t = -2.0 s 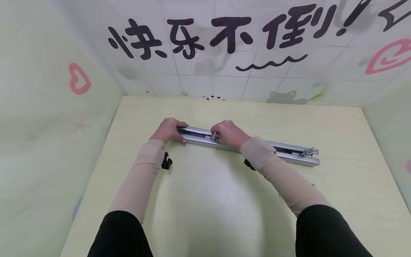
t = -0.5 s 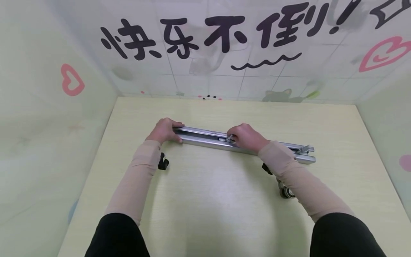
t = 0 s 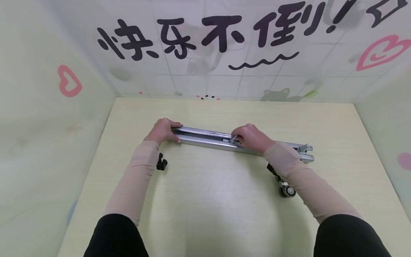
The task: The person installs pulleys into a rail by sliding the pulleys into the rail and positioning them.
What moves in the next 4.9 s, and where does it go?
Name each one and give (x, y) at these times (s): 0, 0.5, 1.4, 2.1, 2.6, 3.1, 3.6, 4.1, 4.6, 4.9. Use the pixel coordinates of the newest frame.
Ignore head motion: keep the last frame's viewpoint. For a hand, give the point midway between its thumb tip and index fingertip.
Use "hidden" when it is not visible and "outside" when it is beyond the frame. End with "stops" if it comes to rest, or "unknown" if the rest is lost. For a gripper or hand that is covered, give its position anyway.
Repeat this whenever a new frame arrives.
left hand: (176, 134) (176, 134) (176, 134) (176, 134) (176, 133) (176, 133) (189, 130) (221, 144) (258, 161) (272, 167)
right hand: (228, 138) (232, 138) (270, 131) (297, 149) (294, 151) stops

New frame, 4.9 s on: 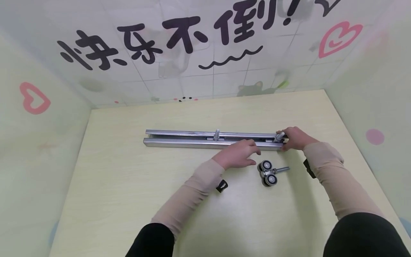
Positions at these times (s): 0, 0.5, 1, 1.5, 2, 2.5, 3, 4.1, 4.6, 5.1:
four-wheel metal pulley with bolt: (269, 173) (269, 173) (270, 173) (270, 173) (270, 173) (269, 173) (266, 175) (257, 177) stops
left hand: (252, 159) (265, 165) (269, 167) (266, 169) (263, 170) (261, 171) (258, 173) (245, 177) (250, 174) (255, 177)

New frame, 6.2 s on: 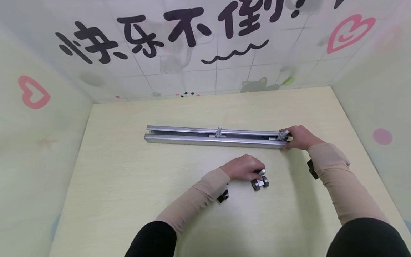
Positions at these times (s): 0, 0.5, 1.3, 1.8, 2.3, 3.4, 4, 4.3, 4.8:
four-wheel metal pulley with bolt: (259, 178) (256, 175) (247, 170) (248, 171) (245, 171) (204, 160) (183, 157) (172, 156) (158, 155)
left hand: (254, 176) (250, 175) (242, 171) (242, 169) (238, 167) (196, 155) (174, 153) (163, 152) (149, 151)

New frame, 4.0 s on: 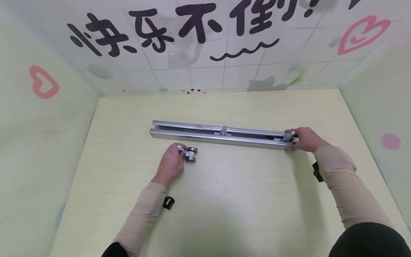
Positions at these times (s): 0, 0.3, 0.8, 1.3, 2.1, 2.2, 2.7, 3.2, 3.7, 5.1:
four-wheel metal pulley with bolt: (187, 153) (177, 152) (163, 150) (152, 148) (140, 141) (138, 139) (139, 130) (143, 127) (148, 126) (150, 126)
left hand: (179, 149) (168, 148) (154, 146) (143, 144) (129, 137) (128, 136) (130, 127) (134, 123) (140, 122) (143, 122)

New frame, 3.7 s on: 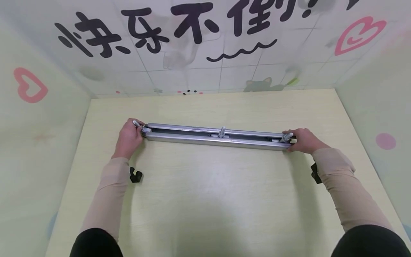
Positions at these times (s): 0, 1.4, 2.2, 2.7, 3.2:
four-wheel metal pulley with bolt: (143, 129) (146, 129) (147, 129) (150, 129) (154, 130)
left hand: (135, 125) (138, 125) (138, 124) (141, 124) (145, 124)

